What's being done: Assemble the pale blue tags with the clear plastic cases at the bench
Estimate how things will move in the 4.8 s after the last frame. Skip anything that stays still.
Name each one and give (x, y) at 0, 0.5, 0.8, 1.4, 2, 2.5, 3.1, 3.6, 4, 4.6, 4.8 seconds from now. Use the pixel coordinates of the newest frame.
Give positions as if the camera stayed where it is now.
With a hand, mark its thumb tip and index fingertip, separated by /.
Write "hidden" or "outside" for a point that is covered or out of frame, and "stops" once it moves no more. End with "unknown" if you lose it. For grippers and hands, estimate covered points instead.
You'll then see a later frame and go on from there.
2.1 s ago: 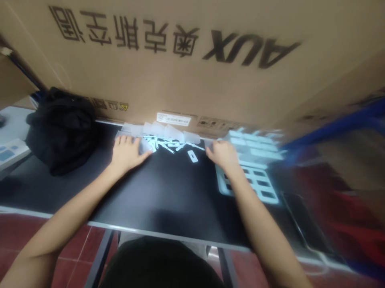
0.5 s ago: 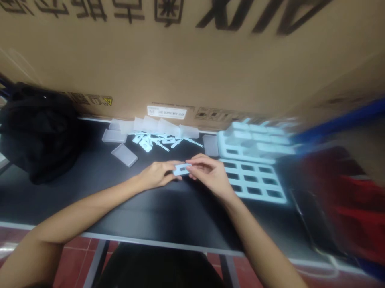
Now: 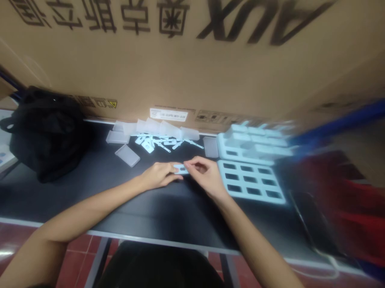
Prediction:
clear plastic case: (182, 174) (185, 175) (184, 174) (186, 175) (182, 174) (183, 174) (244, 152) hidden hidden hidden hidden
pale blue slotted tag: (181, 169) (185, 170) (184, 169) (185, 170) (182, 170) (183, 171) (251, 148) (250, 147) (245, 146) stops
pale blue plastic stick: (195, 144) (191, 142) (189, 153) (202, 156) (197, 168) (188, 171) (258, 147) hidden hidden hidden hidden
left hand: (182, 180)/(177, 172) (182, 179)/(190, 171) (181, 178)/(189, 171) (182, 178)/(186, 171) (182, 180)/(182, 160) (181, 179)/(182, 159) (182, 175)/(187, 162) (180, 174)/(185, 167) (179, 173)/(183, 168) (178, 173)/(181, 171) (177, 170)/(177, 169)
right hand: (184, 164)/(185, 167) (195, 148)/(191, 142) (193, 155)/(191, 154) (198, 157)/(198, 158) (194, 171)/(191, 171) (174, 176)/(183, 156) (236, 149)/(248, 139) (239, 148)/(254, 141) (233, 145)/(258, 133) (236, 144)/(259, 131) (233, 143)/(269, 130)

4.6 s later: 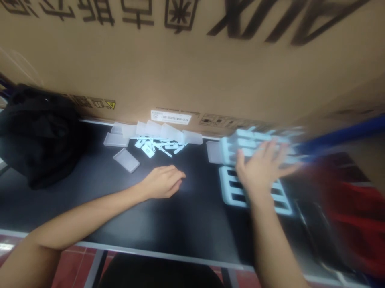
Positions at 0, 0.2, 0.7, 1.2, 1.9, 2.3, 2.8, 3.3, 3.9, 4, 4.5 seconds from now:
clear plastic case: (214, 152) (214, 152) (214, 152) (213, 152) (215, 152) (218, 159) (201, 162) (204, 174) (192, 182) (192, 182) (187, 177)
pale blue slotted tag: hidden hidden hidden hidden hidden (189, 162) (188, 193) (191, 193) (183, 187) (182, 187) (169, 176)
pale blue plastic stick: hidden (179, 149) (186, 150) (193, 151) (189, 161) (192, 156) stops
left hand: (179, 180)/(182, 178) (178, 177)/(178, 176) (182, 161)/(180, 152) (182, 150)/(184, 149) (185, 154)/(183, 149) (182, 166)/(184, 164) (183, 195)/(186, 187) (183, 193)/(187, 184) (183, 192)/(182, 182) (182, 192)/(182, 182) (180, 182)/(170, 168)
right hand: (241, 150)/(266, 138) (239, 150)/(278, 138) (209, 161)/(211, 160) (205, 161)/(212, 161) (215, 159)/(216, 157) (223, 161)/(222, 154) (194, 167)/(194, 156) (204, 172)/(204, 155) (195, 187)/(195, 187) (195, 187)/(198, 190) (194, 172)/(189, 155)

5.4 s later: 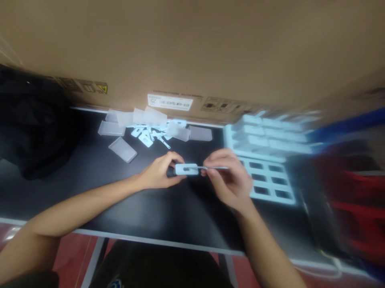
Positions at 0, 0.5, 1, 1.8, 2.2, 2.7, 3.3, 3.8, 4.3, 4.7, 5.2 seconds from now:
clear plastic case: (185, 174) (184, 173) (220, 156) (245, 163) (248, 159) hidden hidden hidden hidden hidden hidden
pale blue slotted tag: (186, 169) (184, 168) (238, 153) (257, 160) (254, 156) (254, 154) hidden hidden hidden hidden hidden
pale blue plastic stick: (211, 168) (191, 165) (245, 151) hidden hidden hidden hidden hidden hidden hidden hidden
clear plastic case: (179, 133) (179, 133) (179, 133) (179, 133) (179, 133) (179, 133) (176, 131) (186, 136) (184, 170) (181, 169) (179, 167)
pale blue slotted tag: hidden hidden hidden hidden hidden hidden (174, 149) (175, 160) (173, 173) stops
left hand: (184, 178)/(182, 163) (182, 177)/(182, 168) (183, 178)/(188, 170) (181, 176)/(186, 175) (181, 176)/(184, 176) (176, 165)/(176, 158) (171, 159)/(170, 154) (170, 167)/(170, 165) (174, 176)/(177, 162) (174, 177)/(179, 162) (174, 177)/(180, 160)
right hand: (207, 169)/(204, 166) (173, 175)/(182, 160) (217, 156)/(229, 147) (237, 164)/(252, 159) (233, 161)/(248, 156) (238, 154)/(266, 146) (177, 141)/(179, 130) (192, 141)/(196, 139) (191, 169)/(191, 159) (187, 171)/(183, 163) (185, 172)/(182, 168)

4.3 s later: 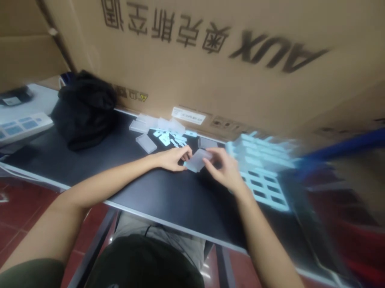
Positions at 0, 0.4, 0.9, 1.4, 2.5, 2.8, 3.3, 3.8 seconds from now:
clear plastic case: (198, 161) (196, 160) (193, 160) (196, 153) (186, 159) (189, 164) (189, 164) (193, 170)
pale blue slotted tag: (186, 166) (187, 165) (187, 165) (183, 146) (188, 154) (191, 159) (190, 159) (194, 165)
pale blue plastic stick: hidden hidden hidden hidden (196, 150) (216, 154) (210, 154) (199, 165)
left hand: (187, 168)/(191, 157) (187, 169)/(193, 155) (187, 169)/(194, 155) (187, 156)/(185, 139) (188, 166)/(190, 149) (189, 171)/(191, 156) (187, 171)/(190, 158) (189, 178)/(189, 165)
right hand: (205, 158)/(206, 150) (202, 160)/(199, 153) (199, 161)/(197, 158) (200, 158)/(202, 154) (197, 158)/(196, 159) (211, 153)/(212, 153) (204, 157)/(205, 158) (185, 166)/(193, 159)

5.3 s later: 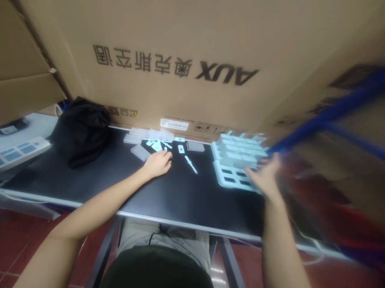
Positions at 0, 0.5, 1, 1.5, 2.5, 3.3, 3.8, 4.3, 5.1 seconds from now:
clear plastic case: (195, 146) (192, 146) (200, 147) (195, 154) (181, 162) (175, 162) (178, 163) (182, 166) (260, 170)
pale blue slotted tag: (181, 149) (183, 149) (182, 156) (178, 163) (179, 168) (176, 156) (179, 159) (183, 162) (276, 166)
pale blue plastic stick: (191, 164) (191, 164) (191, 164) (191, 164) hidden (191, 160) (196, 152) (187, 159) (284, 164)
left hand: (169, 161)/(169, 160) (177, 153)/(182, 152) (179, 157)/(182, 155) (177, 167)/(178, 159) (177, 171)/(178, 159) (178, 163)/(175, 148) (182, 169)/(178, 164) (180, 173)/(178, 166) (180, 174)/(179, 168)
right hand: (250, 163)/(279, 150) (198, 153)/(197, 147) (201, 151)/(202, 148) (196, 155)/(196, 146) (186, 163)/(180, 158) (196, 165)/(192, 157) (190, 155)/(191, 153) (175, 164)/(182, 152) (262, 164)/(280, 158)

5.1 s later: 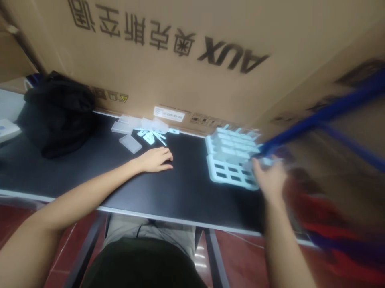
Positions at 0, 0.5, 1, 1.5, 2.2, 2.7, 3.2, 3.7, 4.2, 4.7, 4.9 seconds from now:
pale blue slotted tag: (266, 162) (256, 159) (255, 157) (257, 157) hidden hidden hidden hidden hidden hidden hidden
clear plastic case: (159, 126) (159, 126) (159, 126) (159, 126) (155, 126) (169, 135) (188, 146) (186, 147) (195, 149) (192, 151) (188, 154)
pale blue slotted tag: hidden hidden hidden hidden hidden hidden (177, 150) (179, 155) (182, 161) stops
left hand: (172, 168)/(170, 161) (171, 167)/(170, 162) (170, 166)/(169, 161) (150, 147)/(147, 144) (140, 131)/(139, 125) (154, 140)/(153, 141) (177, 159)/(176, 155) (174, 152)/(172, 146) (178, 163)/(180, 162) (179, 164)/(178, 156) (179, 164)/(178, 156)
right hand: (253, 159)/(270, 155) (237, 163)/(259, 155) (239, 161)/(260, 155) (261, 162)/(275, 153) (162, 131)/(161, 125) (177, 140)/(174, 136) (189, 150)/(186, 146) (187, 154)/(179, 143) (195, 155)/(194, 149) (192, 156)/(187, 144) (190, 157)/(184, 147)

